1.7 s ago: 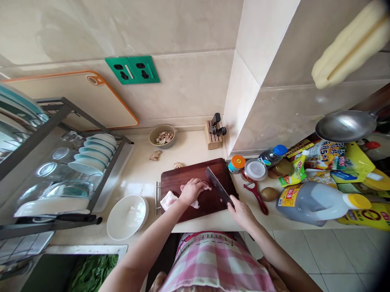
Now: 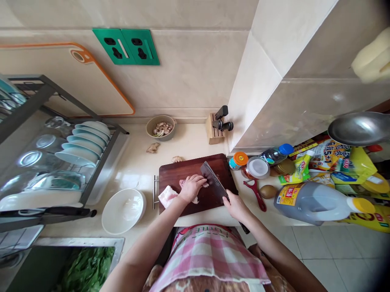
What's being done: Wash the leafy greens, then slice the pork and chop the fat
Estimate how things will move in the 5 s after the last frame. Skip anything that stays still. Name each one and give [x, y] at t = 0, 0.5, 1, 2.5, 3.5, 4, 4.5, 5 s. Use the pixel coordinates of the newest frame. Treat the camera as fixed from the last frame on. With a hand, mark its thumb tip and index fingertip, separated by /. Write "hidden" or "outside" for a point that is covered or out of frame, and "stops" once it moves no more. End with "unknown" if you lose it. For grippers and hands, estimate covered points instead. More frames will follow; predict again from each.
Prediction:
steel cleaver with black handle: [214, 183] [219, 183] [214, 188] [218, 190] [221, 186] [222, 186] [221, 191] [218, 187]
left hand: [203, 185]/[207, 181] [201, 182]/[201, 181] [204, 190]/[205, 184] [196, 177]/[199, 175] [204, 188]/[204, 187] [206, 186]/[211, 185] [212, 186]/[213, 187] [209, 186]/[214, 186]
right hand: [225, 198]/[223, 197] [228, 198]/[226, 197] [227, 204]/[224, 204] [229, 207]/[227, 208] [231, 202]/[230, 201] [231, 202]/[229, 201] [234, 213]/[231, 209] [229, 203]/[227, 200]

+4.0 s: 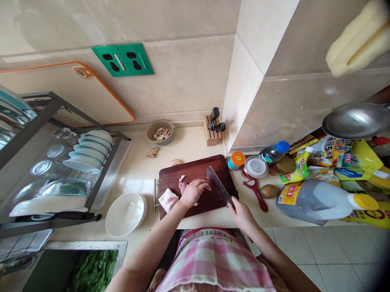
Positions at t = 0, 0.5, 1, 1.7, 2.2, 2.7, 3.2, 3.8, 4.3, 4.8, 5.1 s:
steel cleaver with black handle: [221, 187] [219, 193] [216, 188] [213, 185] [209, 179] [201, 173] [213, 188] [213, 187] [212, 185] [214, 176] [210, 182]
lean raw pork: [205, 186] [206, 187] [206, 186] [205, 186] [204, 186] [204, 187] [205, 187] [205, 187] [203, 187] [202, 184] [192, 190]
left hand: [204, 188]/[209, 186] [210, 188]/[212, 188] [207, 188]/[212, 188] [206, 187]/[212, 187] [206, 187]/[210, 188] [205, 187]/[209, 189] [205, 186]/[208, 189] [205, 187]/[207, 189] [205, 187]/[207, 189] [198, 183]/[203, 182] [192, 188]/[190, 186]
right hand: [230, 204]/[228, 203] [232, 215]/[230, 211] [227, 204]/[225, 201] [227, 204]/[226, 202] [218, 194]/[216, 192] [211, 189]/[211, 187] [222, 201]/[220, 198] [224, 202]/[221, 199] [220, 199]/[218, 195] [219, 186]/[218, 189] [219, 194]/[219, 197]

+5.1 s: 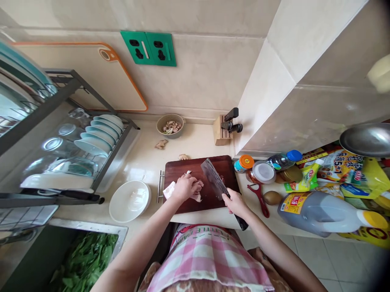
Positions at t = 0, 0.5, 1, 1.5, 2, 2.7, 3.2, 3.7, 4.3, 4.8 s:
steel cleaver with black handle: [216, 181] [223, 179] [222, 181] [214, 187] [216, 189] [212, 186] [207, 181] [218, 180] [224, 186] [211, 189]
right hand: [224, 193]/[224, 196] [228, 191]/[229, 195] [230, 195]/[231, 199] [229, 200]/[228, 202] [233, 202]/[232, 204] [224, 197]/[223, 199] [219, 196]/[219, 198] [229, 195]/[227, 197] [235, 203]/[233, 206] [231, 205]/[227, 205]

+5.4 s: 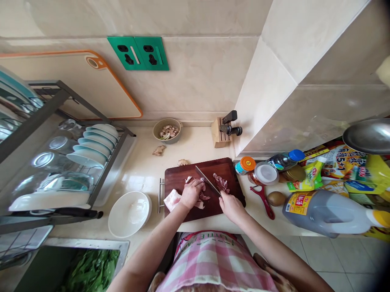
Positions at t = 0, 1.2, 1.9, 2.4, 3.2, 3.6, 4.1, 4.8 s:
steel cleaver with black handle: [209, 182] [202, 184] [223, 194] [226, 192] [224, 193] [216, 189] [222, 195] [220, 193]
left hand: [202, 188]/[205, 186] [197, 189]/[199, 188] [184, 178]/[188, 178] [186, 179]/[189, 179] [211, 194]/[214, 190] [210, 193]/[214, 188] stops
right hand: [220, 198]/[219, 198] [217, 197]/[216, 198] [236, 212]/[236, 217] [237, 211]/[236, 214] [236, 211]/[235, 213] [230, 208]/[228, 207] [237, 214]/[235, 214] [233, 209]/[231, 209]

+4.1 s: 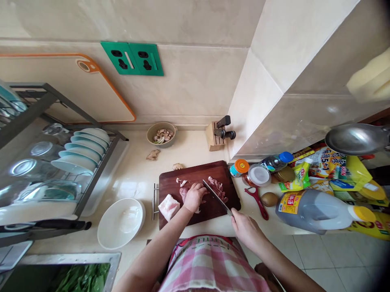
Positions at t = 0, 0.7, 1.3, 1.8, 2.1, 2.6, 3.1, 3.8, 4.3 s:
steel cleaver with black handle: [218, 197] [216, 195] [214, 194] [213, 192] [202, 177] [204, 182] [214, 196] [210, 192] [214, 193]
right hand: [233, 216]/[231, 216] [229, 212]/[227, 212] [226, 210]/[224, 210] [228, 209]/[226, 208] [212, 193]/[211, 193] [216, 200]/[215, 201] [227, 211]/[225, 212] [221, 207]/[220, 208] [226, 208]/[225, 208]

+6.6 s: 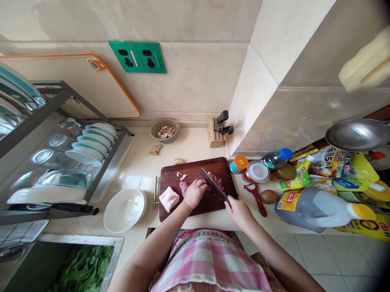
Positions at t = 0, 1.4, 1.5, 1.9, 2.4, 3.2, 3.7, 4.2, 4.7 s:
lean raw pork: [205, 187] [202, 189] [201, 187] [201, 187] [199, 187] [199, 187] [199, 182] stops
left hand: [208, 190]/[210, 189] [204, 188]/[205, 189] [204, 188]/[206, 189] [202, 188]/[205, 188] [202, 187]/[204, 187] [200, 187]/[202, 188] [198, 180]/[199, 180] [203, 186]/[204, 187] [201, 184]/[202, 187]
right hand: [226, 202]/[225, 201] [227, 209]/[227, 212] [220, 204]/[221, 206] [226, 205]/[226, 207] [219, 199]/[220, 201] [230, 209]/[230, 213] [232, 207]/[231, 210] [231, 208]/[231, 213] [218, 198]/[219, 201]

